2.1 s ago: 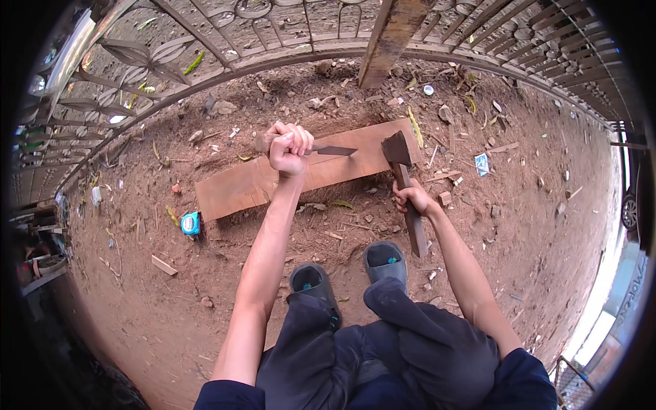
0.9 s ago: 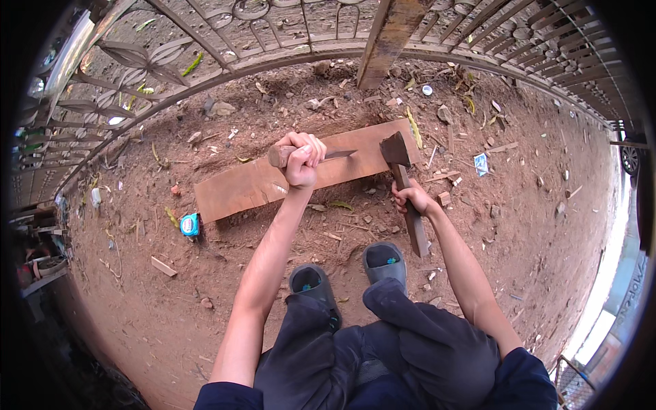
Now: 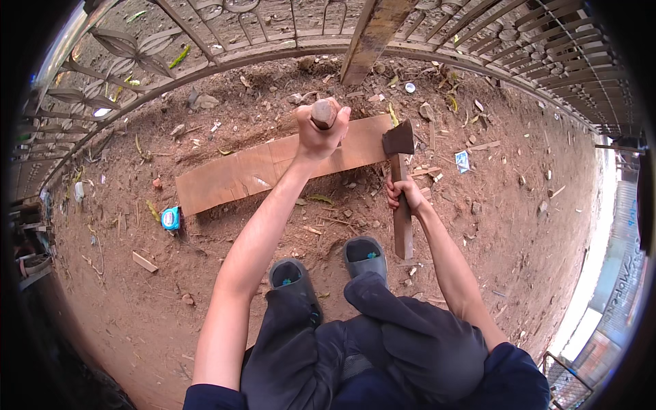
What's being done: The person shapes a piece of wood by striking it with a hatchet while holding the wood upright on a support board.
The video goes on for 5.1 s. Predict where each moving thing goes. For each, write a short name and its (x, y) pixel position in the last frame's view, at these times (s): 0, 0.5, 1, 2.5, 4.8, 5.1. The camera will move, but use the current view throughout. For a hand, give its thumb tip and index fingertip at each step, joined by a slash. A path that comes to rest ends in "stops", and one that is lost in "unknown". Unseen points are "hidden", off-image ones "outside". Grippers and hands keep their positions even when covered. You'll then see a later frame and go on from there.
wooden-handled chisel: (324, 118) (339, 112) (345, 115) (357, 123) (350, 126) (226, 150)
wooden-handled hatchet: (400, 180) (396, 182) (401, 181) (603, 144) (389, 177) (392, 179)
left hand: (345, 109)/(339, 123) (358, 107)/(351, 121) (363, 108)/(356, 123) (369, 124)/(364, 128) (366, 129)/(358, 134) (180, 151)/(184, 161)
right hand: (395, 192)/(395, 188) (390, 193)/(390, 188) (391, 189)/(394, 186) (532, 191)/(534, 139) (382, 189)/(385, 190) (386, 190)/(391, 190)

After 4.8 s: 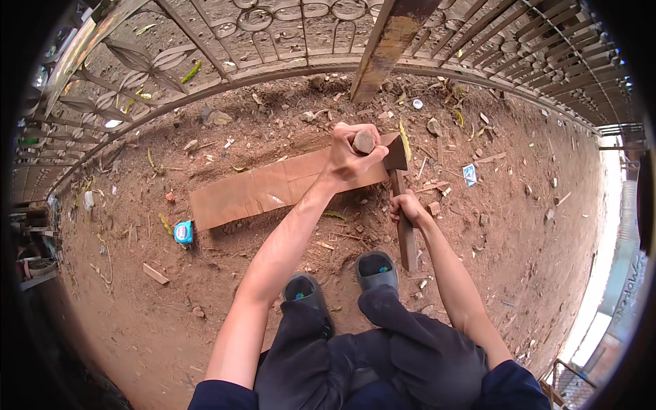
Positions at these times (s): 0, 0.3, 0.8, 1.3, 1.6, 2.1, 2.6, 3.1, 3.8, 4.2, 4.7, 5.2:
wooden-handled chisel: (362, 145) (242, 167) (307, 145) (310, 150) (311, 153) (314, 155) (310, 159) (334, 149) (363, 130) (346, 131) (333, 138) (324, 144)
wooden-handled hatchet: (399, 192) (402, 194) (425, 207) (419, 210) stops
left hand: (378, 147)/(370, 151) (196, 167)/(199, 177) (286, 134)/(284, 145) (282, 138)/(279, 148) (283, 144)/(281, 153) (279, 147)/(276, 155) (276, 151)/(274, 161) (335, 137)/(328, 146) (384, 122)/(378, 135) (362, 122)/(357, 130) (336, 116)/(330, 128) (315, 120)/(311, 133)
right hand: (392, 204)/(395, 204) (397, 204)/(401, 204) (422, 222)/(422, 217) (414, 221)/(415, 218) (412, 220)/(414, 217) (415, 220)/(413, 217) (419, 215)/(415, 212) (416, 215)/(415, 212) stops

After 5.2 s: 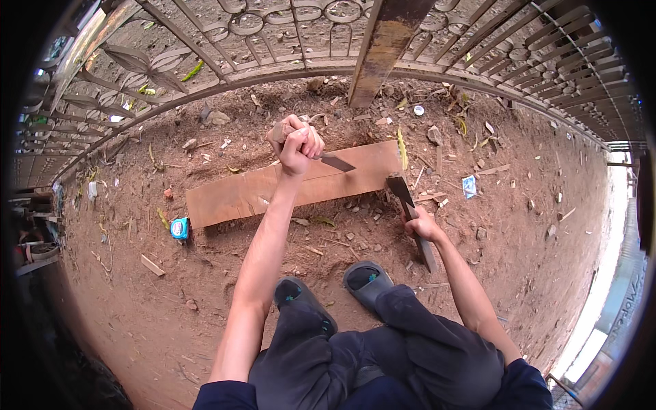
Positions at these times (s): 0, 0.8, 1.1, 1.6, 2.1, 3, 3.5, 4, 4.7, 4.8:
wooden-handled chisel: (312, 153) (332, 150) (355, 148) (354, 145) (354, 145) (362, 150) (367, 148) (367, 150) (374, 148) (373, 148)
wooden-handled hatchet: (413, 218) (414, 218) (412, 217) (411, 218) (411, 218) (488, 157) (413, 206) (627, 215) (535, 181) (413, 202)
left hand: (303, 128)/(299, 141) (351, 137)/(346, 150) (376, 140)/(368, 155) (375, 137)/(368, 150) (376, 139)/(368, 152) (379, 146)/(367, 157) (386, 147)/(374, 151) (381, 152)/(374, 156) (386, 154)/(377, 153) (389, 152)/(380, 151)
right hand: (407, 228)/(407, 224) (408, 228)/(407, 225) (408, 227)/(408, 226) (407, 230)/(407, 225) (406, 228)/(406, 223) (479, 195)/(474, 178) (409, 238)/(409, 229) (538, 268)/(553, 196) (473, 251)/(478, 219) (415, 237)/(415, 228)

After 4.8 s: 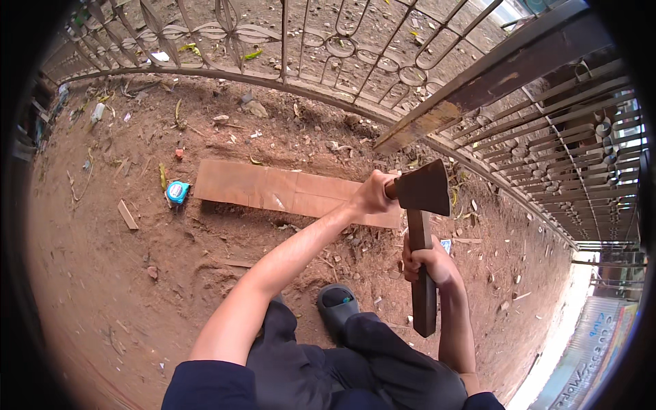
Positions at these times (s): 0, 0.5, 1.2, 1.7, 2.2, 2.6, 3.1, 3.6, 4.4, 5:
wooden-handled chisel: (391, 190) (390, 187) (288, 176) (343, 184) (357, 188) (374, 175) (387, 176) (395, 177) (394, 182) (408, 193)
wooden-handled hatchet: (420, 236) (406, 240) (391, 253) (390, 252) (390, 254) (389, 251) (388, 252) (388, 252) (506, 218) (458, 225)
left hand: (401, 197)/(396, 194) (409, 196)/(397, 193) (258, 155)/(257, 166) (333, 166)/(325, 174) (371, 182)/(363, 186) (390, 161)/(382, 169) (401, 178)/(392, 183) (411, 180)/(403, 183) (409, 184)/(403, 185) (420, 197)/(414, 192)
right hand: (415, 262)/(415, 256) (399, 251)/(402, 250) (383, 261)/(386, 259) (382, 260)/(385, 257) (381, 261)/(383, 257) (380, 260)/(383, 257) (381, 262)/(382, 257) (380, 259)/(381, 256) (497, 246)/(492, 232) (453, 257)/(448, 250)

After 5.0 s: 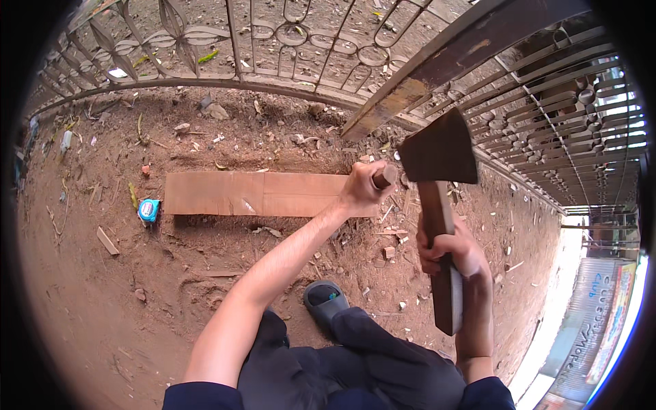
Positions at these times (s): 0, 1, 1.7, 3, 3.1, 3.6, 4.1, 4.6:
wooden-handled chisel: (381, 179) (381, 185) (374, 184) (246, 175) (226, 171) (324, 177) (327, 176) (333, 178)
wooden-handled hatchet: (437, 212) (595, 235) (527, 211) (369, 241) (373, 242) (378, 254) stops
left hand: (395, 182)/(388, 177) (393, 188)/(380, 192) (388, 190)/(374, 192) (204, 159)/(203, 171) (182, 159)/(185, 171) (306, 156)/(299, 166) (312, 156)/(303, 166) (323, 160)/(313, 169)
right hand: (435, 247)/(429, 239) (560, 262)/(564, 234) (485, 252)/(486, 232) (363, 252)/(367, 249) (366, 253)/(369, 250) (371, 264)/(372, 260) stops

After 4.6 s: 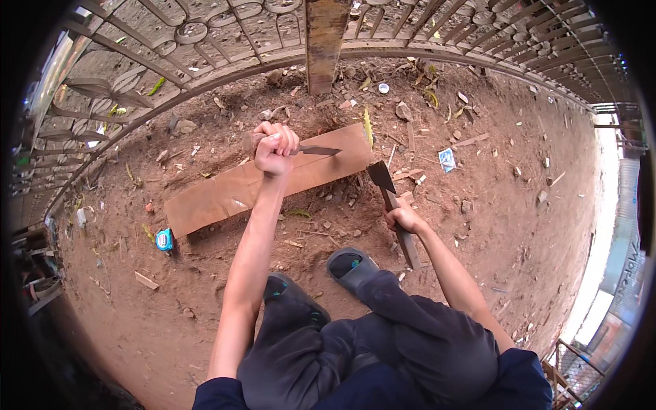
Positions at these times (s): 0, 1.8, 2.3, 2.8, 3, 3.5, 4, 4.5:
wooden-handled chisel: (296, 148) (346, 119) (348, 121) (351, 122) stops
wooden-handled hatchet: (393, 207) (392, 205) (409, 189) (609, 148) (403, 168) (586, 146) hidden (461, 124)
left hand: (277, 134)/(272, 146) (368, 113)/(358, 127) (370, 113)/(357, 127) (372, 120)/(361, 130) (377, 121)/(364, 127) (373, 123)/(366, 132) stops
right hand: (389, 219)/(388, 215) (388, 217)/(388, 215) (405, 206)/(405, 202) (563, 188)/(562, 169) (405, 207)/(408, 198) (524, 197)/(529, 156) unknown

